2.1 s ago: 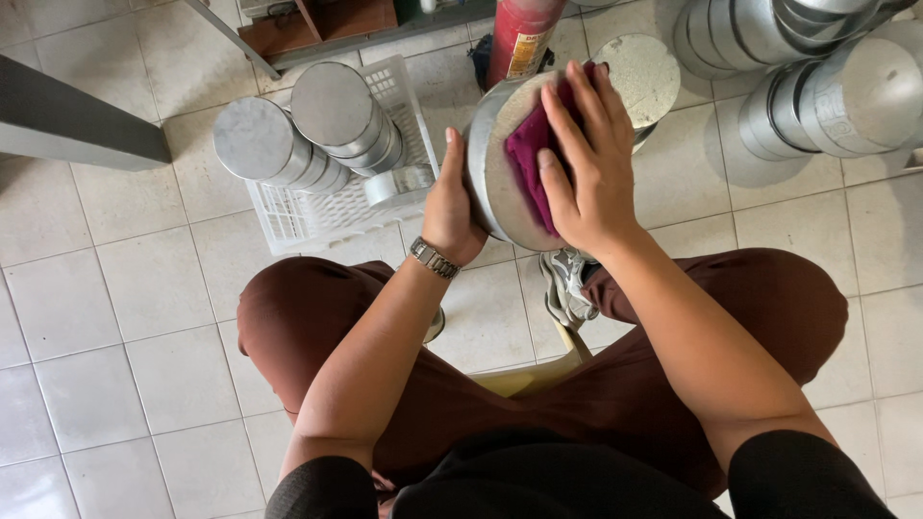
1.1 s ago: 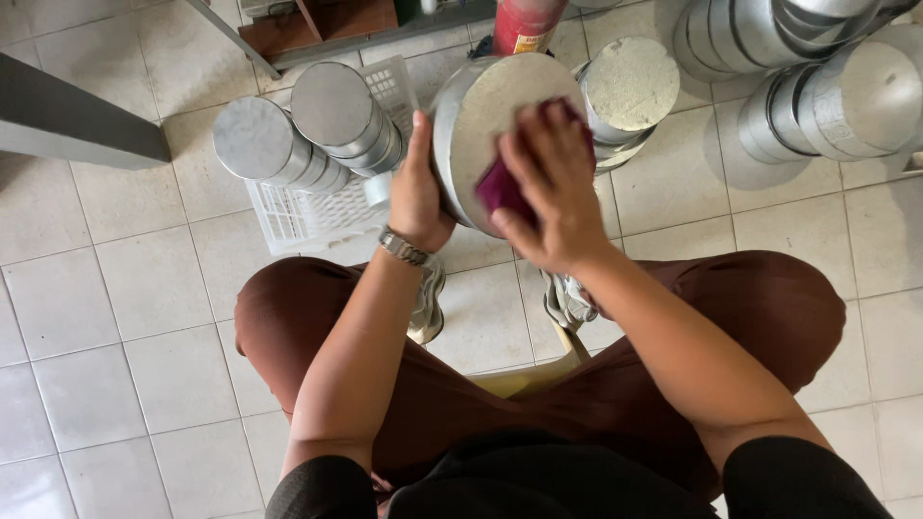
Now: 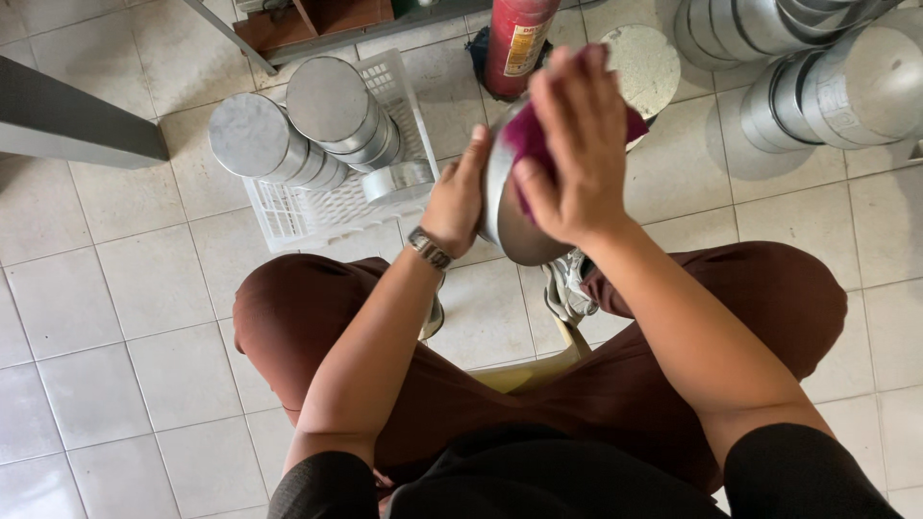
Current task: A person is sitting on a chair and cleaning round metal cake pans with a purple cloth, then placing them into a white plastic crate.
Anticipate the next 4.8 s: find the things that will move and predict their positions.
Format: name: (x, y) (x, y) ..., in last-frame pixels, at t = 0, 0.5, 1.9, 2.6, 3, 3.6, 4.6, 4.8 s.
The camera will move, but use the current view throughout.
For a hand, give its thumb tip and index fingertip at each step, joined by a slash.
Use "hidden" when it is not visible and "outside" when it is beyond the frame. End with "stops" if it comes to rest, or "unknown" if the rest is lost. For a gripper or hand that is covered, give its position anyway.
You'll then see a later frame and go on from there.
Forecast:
purple cloth: (541, 137) (530, 147) (579, 136) (537, 124) (522, 149) (540, 130) (516, 157) (535, 128)
large round metal cake pan: (534, 180) (537, 188) (525, 135) (506, 129) (493, 119) (526, 163) (516, 137) (508, 152)
left hand: (481, 138)/(494, 170) (497, 154)/(507, 194) (445, 147)/(464, 189) (421, 131)/(463, 119) (399, 132)/(454, 110) (448, 138)/(490, 143) (427, 123)/(471, 136) (434, 125)/(470, 145)
right hand: (520, 176)/(535, 89) (537, 163)/(528, 136) (598, 110)/(582, 100) (536, 146)/(528, 94) (520, 173)/(516, 120) (535, 154)/(541, 89) (481, 223)/(483, 151) (523, 164)/(548, 84)

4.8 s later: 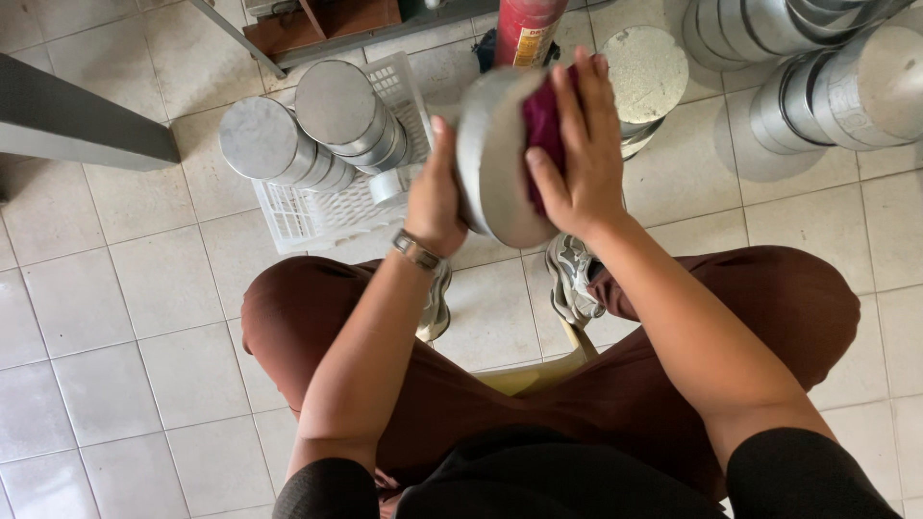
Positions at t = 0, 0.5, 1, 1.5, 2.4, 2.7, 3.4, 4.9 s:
purple cloth: (544, 133) (544, 133) (544, 132) (550, 135) (633, 156) (627, 124) (566, 218) (603, 125)
large round metal cake pan: (516, 156) (516, 165) (522, 175) (508, 155) (567, 123) (540, 133) (519, 150) (603, 80)
left hand: (443, 130)/(478, 149) (456, 136)/(481, 167) (467, 142)/(485, 176) (439, 126)/(474, 146) (461, 163)/(464, 149) (475, 169)/(470, 150) (414, 137)/(456, 133) (503, 149)/(474, 111)
right hand: (531, 168)/(556, 89) (535, 170)/(563, 85) (534, 166)/(553, 94) (553, 152)/(575, 87) (652, 99)/(622, 103) (634, 101)/(604, 88) (605, 124)/(552, 122) (600, 136)/(599, 125)

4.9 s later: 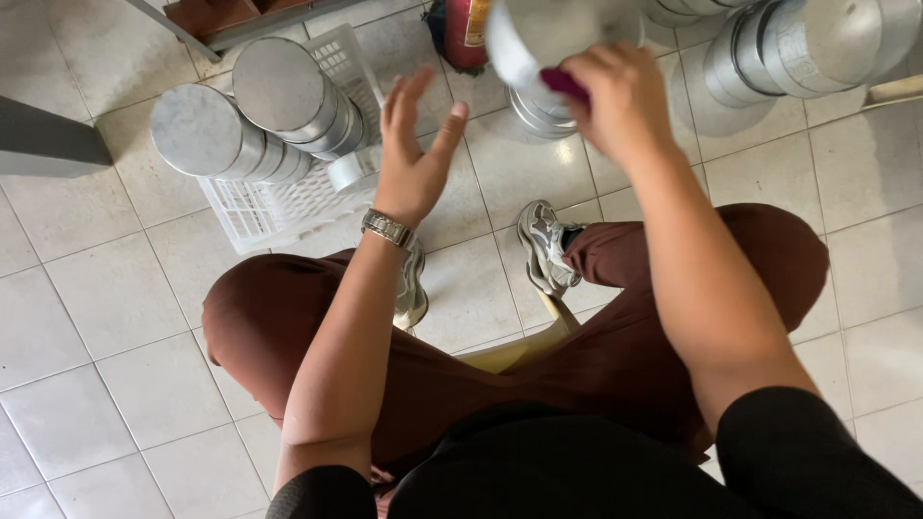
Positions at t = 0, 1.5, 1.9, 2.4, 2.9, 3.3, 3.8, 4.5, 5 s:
purple cloth: (565, 85) (575, 69) (575, 69) (603, 35) (572, 32) (527, 27) outside (547, 34) (479, 124)
large round metal cake pan: (562, 36) (607, 38) (607, 39) (606, 15) stops
round metal cake pan with lettering: (355, 169) (355, 169) (355, 169) (355, 169) (355, 169) (355, 169) (358, 159) (416, 81) (437, 98)
left hand: (465, 118)/(430, 79) (480, 184)/(455, 164) (481, 185)/(455, 165) (482, 194)/(452, 181) (475, 167)/(455, 166) (375, 168)/(371, 153) (372, 167)/(370, 142) (447, 134)/(412, 102) (366, 109)/(380, 101)
right hand: (564, 97)/(562, 85) (585, 79)/(585, 70) (582, 76)/(583, 67) (603, 33)/(612, 9) unknown

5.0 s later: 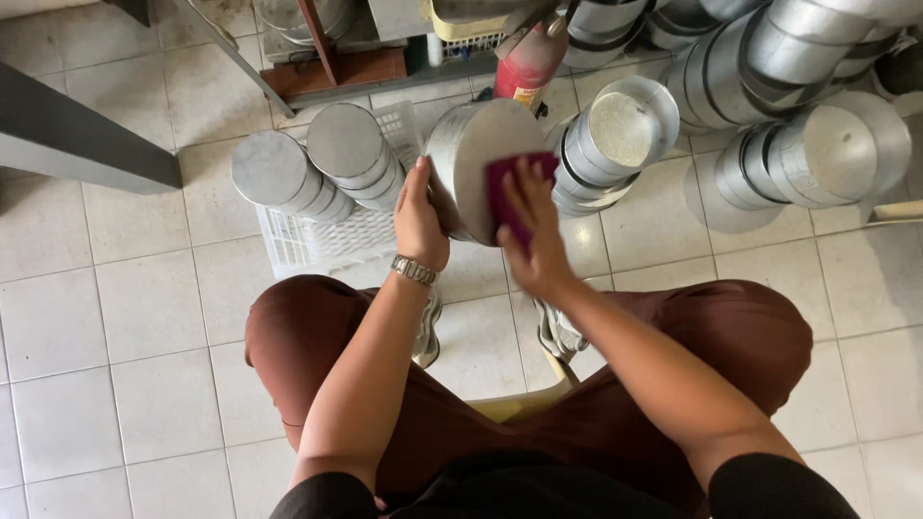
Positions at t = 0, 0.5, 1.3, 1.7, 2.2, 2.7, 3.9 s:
purple cloth: (516, 195) (533, 182) (527, 172) (534, 182) (546, 246) (597, 204) (572, 235)
round metal cake pan with lettering: (486, 170) (491, 185) (494, 187) (499, 206) (518, 185) (526, 208) (520, 191)
left hand: (424, 172)/(435, 168) (434, 177)/(456, 194) (442, 200)/(491, 189) (435, 212)/(491, 206) (433, 189)/(444, 216) (475, 188)/(473, 209) (431, 173)/(463, 173)
right hand: (504, 235)/(506, 185) (526, 220)/(528, 170) (529, 219)/(500, 180) (535, 198)/(521, 173) (566, 187)/(535, 188) (599, 166)/(593, 189) (588, 163)/(567, 171)

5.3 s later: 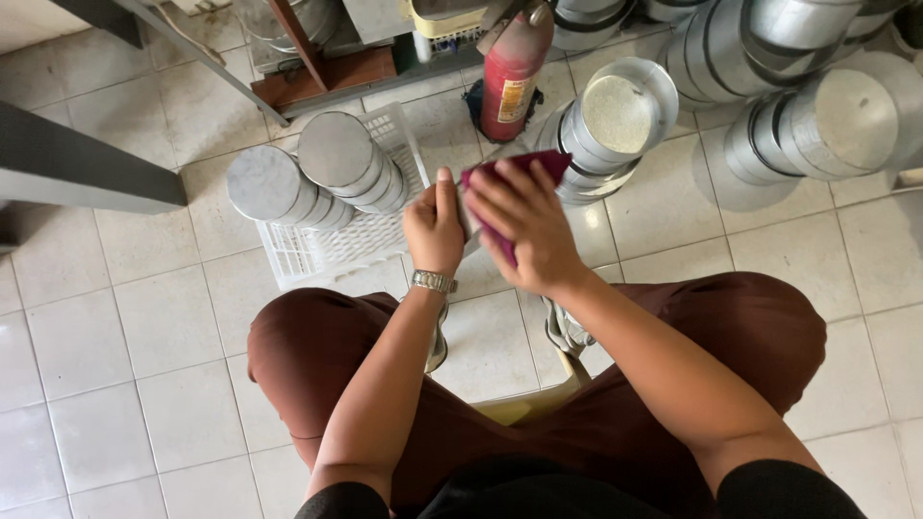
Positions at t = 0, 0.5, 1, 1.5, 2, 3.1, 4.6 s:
purple cloth: (512, 195) (478, 206) (489, 215) (495, 219) (497, 192) (522, 374) (509, 360)
round metal cake pan with lettering: (490, 202) (477, 166) (492, 174) (501, 173) (514, 179) (511, 366) (496, 367)
left hand: (448, 183)/(455, 228) (413, 167)/(443, 187) (418, 181)/(457, 207) (428, 184)/(455, 204) (442, 180)/(465, 204) (433, 362)/(465, 347) (422, 370)/(460, 339)
right hand: (488, 232)/(472, 194) (459, 278)/(444, 210) (470, 253)/(455, 211) (468, 264)/(451, 224) (465, 233)/(453, 183) (507, 391)/(513, 349) (497, 391)/(505, 355)

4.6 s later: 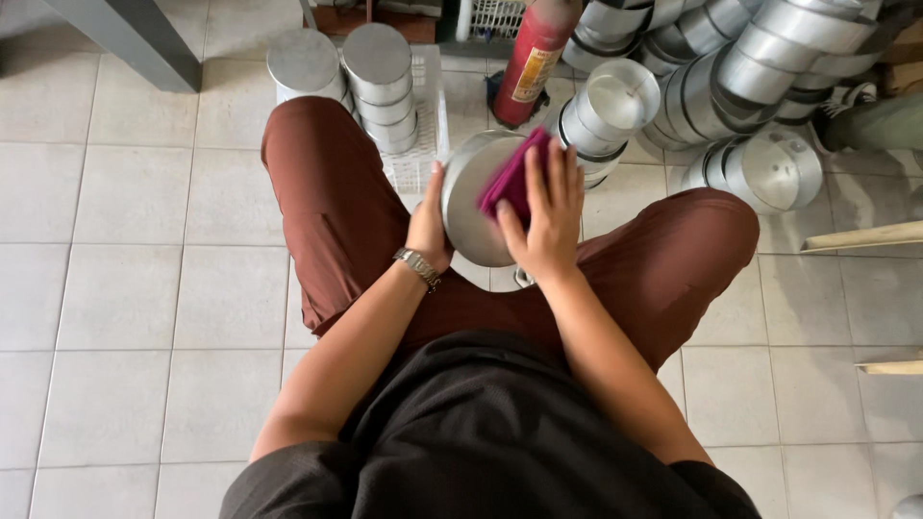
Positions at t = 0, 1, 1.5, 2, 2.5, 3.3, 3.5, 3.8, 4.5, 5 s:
purple cloth: (516, 176) (509, 185) (494, 191) (517, 173) (547, 191) (587, 210) (574, 205) (499, 211) (518, 261) (545, 212)
round metal cake pan with lettering: (498, 199) (494, 199) (510, 204) (499, 198) (507, 203) (520, 200) (511, 201) (485, 221) (489, 198) (506, 189)
left hand: (444, 163)/(468, 184) (442, 169)/(458, 185) (458, 167)/(476, 200) (448, 174)/(467, 201) (468, 191)/(473, 223) (451, 176)/(466, 184) (459, 180)/(457, 208) (485, 205)/(462, 221) (419, 155)/(461, 174) (442, 166)/(449, 174)
right hand: (495, 213)/(517, 163) (488, 226)/(508, 175) (476, 225)/(482, 179) (507, 203)/(529, 156) (562, 177)/(555, 163) (592, 174)/(576, 181) (582, 186)/(570, 193) (484, 224)/(489, 200) (581, 176)/(550, 183) (544, 201)/(546, 226)

